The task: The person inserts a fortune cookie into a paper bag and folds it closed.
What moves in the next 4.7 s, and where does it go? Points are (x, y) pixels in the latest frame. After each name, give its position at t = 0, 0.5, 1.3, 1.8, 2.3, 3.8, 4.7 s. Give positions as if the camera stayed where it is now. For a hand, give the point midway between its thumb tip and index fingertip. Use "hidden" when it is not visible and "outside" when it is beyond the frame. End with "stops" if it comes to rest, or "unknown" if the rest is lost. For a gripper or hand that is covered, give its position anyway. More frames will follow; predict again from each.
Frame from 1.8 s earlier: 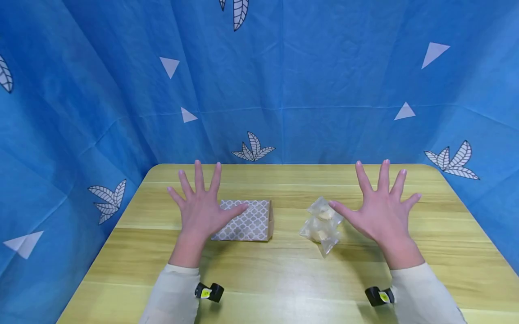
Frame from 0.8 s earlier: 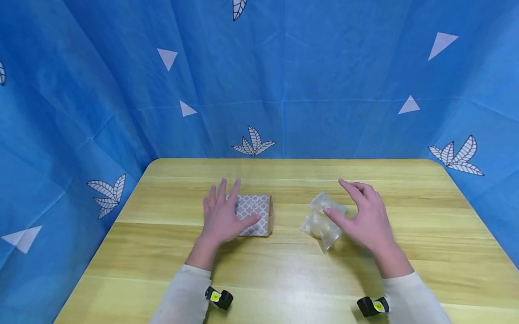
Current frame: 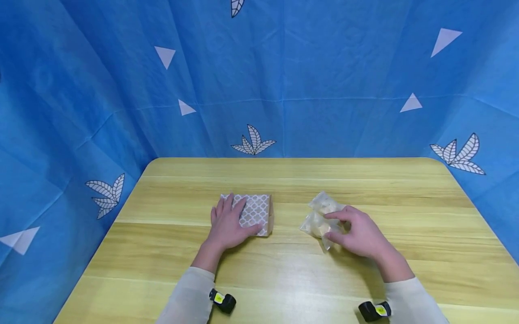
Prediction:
patterned paper bag: (243, 215) (245, 216) (247, 217) (249, 222) stops
fortune cookie in clear wrapper: (320, 228) (318, 230) (311, 233) (307, 235) (306, 234) (305, 232) (293, 223)
left hand: (255, 210) (256, 212) (256, 214) (258, 222) stops
right hand: (325, 225) (323, 228) (315, 233) (310, 236) (307, 233) (306, 230) (294, 221)

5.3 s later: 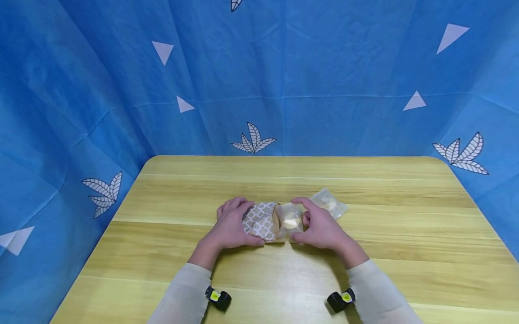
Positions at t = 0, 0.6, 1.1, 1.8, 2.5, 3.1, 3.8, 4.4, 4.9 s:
fortune cookie in clear wrapper: (289, 221) (284, 223) (283, 224) (284, 223) (277, 223) (275, 222) (274, 222) hidden hidden
right hand: (292, 218) (286, 220) (293, 216) (298, 221) (287, 221) (285, 220) (282, 221) stops

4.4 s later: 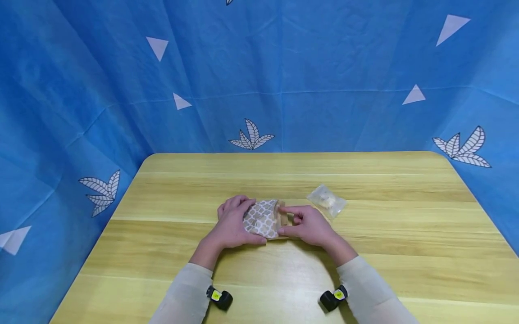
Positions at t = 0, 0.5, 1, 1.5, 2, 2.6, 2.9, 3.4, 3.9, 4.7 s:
right hand: (279, 219) (279, 221) (276, 220) (276, 221) (293, 207) (326, 197) (329, 197) (334, 196) (332, 203) (333, 200)

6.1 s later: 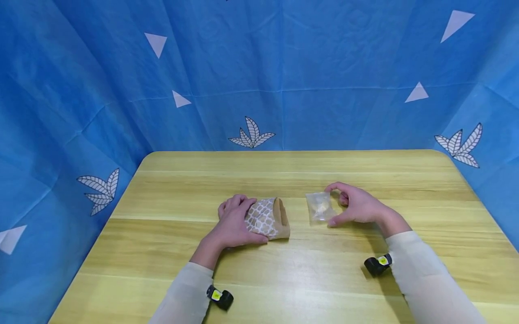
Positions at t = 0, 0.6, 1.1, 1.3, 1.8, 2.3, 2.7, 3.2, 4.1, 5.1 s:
fortune cookie in clear wrapper: (320, 207) (320, 206) (320, 205) (319, 206) (310, 210) (298, 216) (292, 216) (288, 213) (280, 216) (279, 217)
right hand: (327, 207) (323, 207) (325, 208) (325, 209) (317, 212) (306, 214) (300, 213) (296, 212) (281, 217) (289, 214)

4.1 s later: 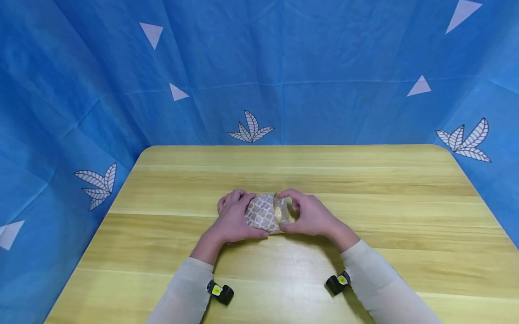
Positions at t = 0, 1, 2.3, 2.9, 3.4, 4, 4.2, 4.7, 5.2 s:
patterned paper bag: (255, 215) (254, 215) hidden (255, 214) (257, 215) (258, 220) (262, 224) (268, 224) (270, 226)
right hand: (280, 213) (288, 210) (282, 210) (278, 210) (278, 209) (297, 197) (301, 196) (292, 197) (287, 195)

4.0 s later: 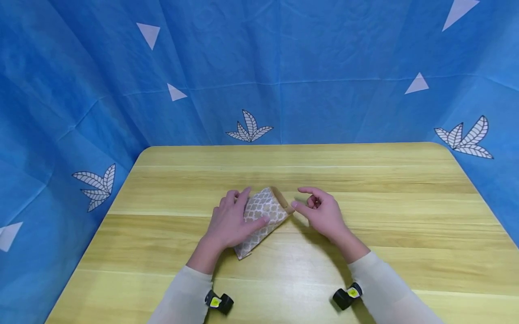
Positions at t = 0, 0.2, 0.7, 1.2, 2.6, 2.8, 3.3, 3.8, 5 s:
patterned paper bag: (256, 220) (261, 223) (267, 224) (269, 226) (278, 227) (279, 227) (282, 230) stops
left hand: (261, 201) (262, 201) (256, 197) (262, 189) (264, 194) (267, 195) (269, 199) (272, 201) (275, 200)
right hand: (295, 197) (300, 195) (291, 197) (286, 194) (294, 197) (294, 198) (290, 201) stops

